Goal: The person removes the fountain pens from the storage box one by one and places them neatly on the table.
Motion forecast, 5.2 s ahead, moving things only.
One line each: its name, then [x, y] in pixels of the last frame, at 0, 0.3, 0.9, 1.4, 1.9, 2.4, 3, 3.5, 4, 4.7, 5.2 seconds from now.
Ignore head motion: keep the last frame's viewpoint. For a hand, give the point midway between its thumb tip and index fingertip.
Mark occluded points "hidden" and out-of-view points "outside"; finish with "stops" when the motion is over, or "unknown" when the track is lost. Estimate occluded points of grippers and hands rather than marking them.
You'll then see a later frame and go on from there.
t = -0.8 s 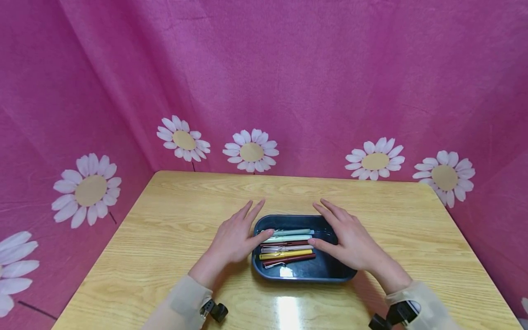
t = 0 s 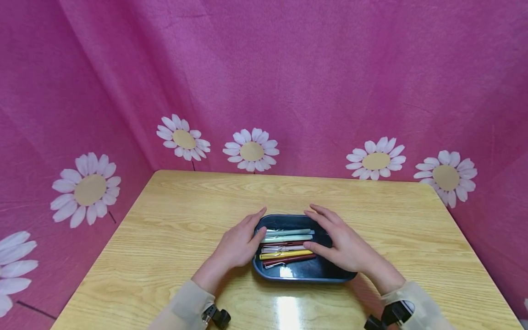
right hand: [305, 225] [302, 227] [302, 227] [299, 227] [295, 231] [294, 234] [296, 236] [296, 235] [295, 237] stops

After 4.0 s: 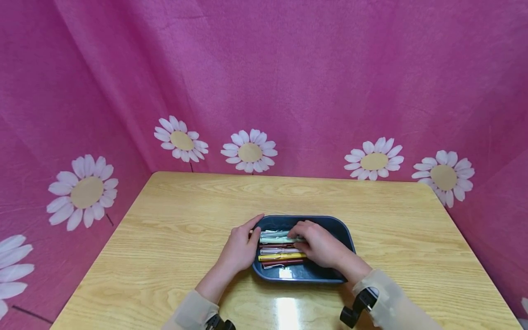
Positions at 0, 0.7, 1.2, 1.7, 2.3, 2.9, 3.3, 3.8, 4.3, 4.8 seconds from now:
mint green fountain pen: [284, 240] [284, 240] [285, 242] [283, 239] [283, 237] [289, 236] [304, 232] [337, 219] [365, 215] [367, 219]
right hand: [294, 238] [293, 239] [292, 240] [290, 236] [290, 233] [298, 232] [311, 229] [342, 219] [367, 215] [369, 218]

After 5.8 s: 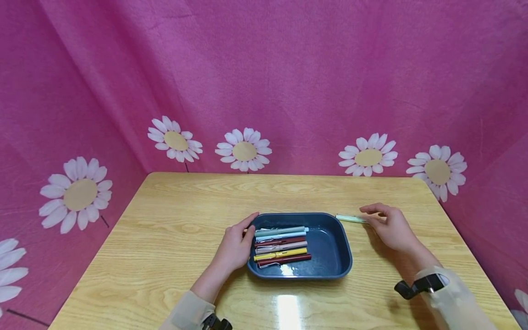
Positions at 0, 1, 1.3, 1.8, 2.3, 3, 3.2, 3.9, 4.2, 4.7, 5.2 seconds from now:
gray-green fountain pen: [280, 231] [280, 231] [280, 231] [280, 231] [280, 231] [272, 230] [272, 231] [276, 226] [281, 224] [298, 219] [315, 216]
right hand: [361, 212] [314, 216] [302, 217] [291, 222] [287, 228] [290, 231] [288, 229] [290, 223] [293, 221] [308, 218] [325, 216]

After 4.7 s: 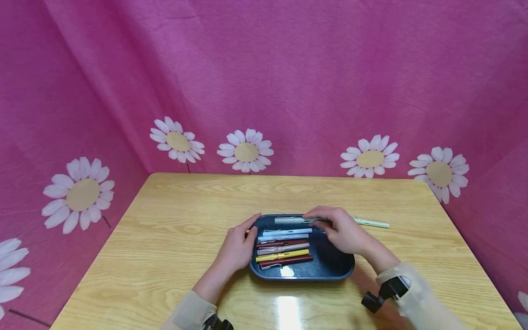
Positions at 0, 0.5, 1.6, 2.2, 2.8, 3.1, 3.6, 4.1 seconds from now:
gray-green fountain pen: [302, 220] [320, 218] [357, 219] [368, 224] [369, 231] stops
right hand: [310, 219] [327, 217] [363, 218] [373, 224] [368, 229] [368, 229] [369, 229] [358, 220]

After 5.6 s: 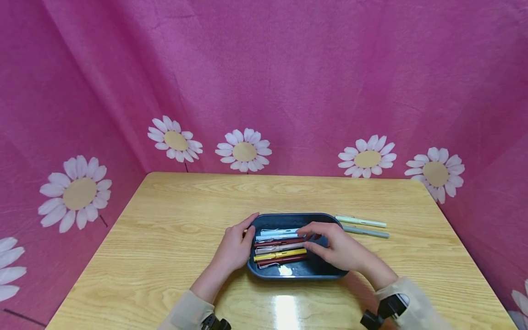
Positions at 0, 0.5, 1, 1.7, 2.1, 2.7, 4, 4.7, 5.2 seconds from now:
light blue fountain pen: [284, 231] [284, 231] [284, 231] [284, 231] [284, 231] [278, 232] [284, 235] [286, 233] [295, 229]
right hand: [302, 237] [291, 247] [289, 240] [286, 234] [286, 233] [285, 235] [285, 233] [287, 232] [295, 228]

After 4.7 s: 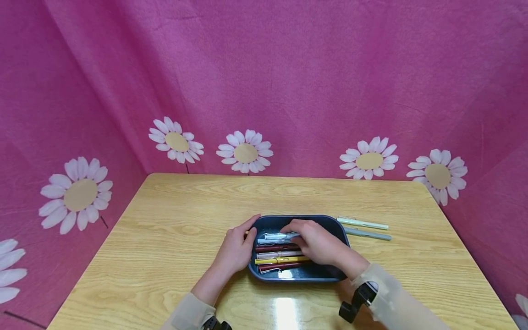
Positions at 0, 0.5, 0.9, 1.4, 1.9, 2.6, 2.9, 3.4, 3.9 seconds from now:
light blue fountain pen: [288, 236] [297, 231] [309, 228] [333, 224] [363, 225] [369, 237] [369, 239] stops
right hand: [288, 234] [296, 230] [306, 227] [330, 225] [359, 226] [367, 235] stops

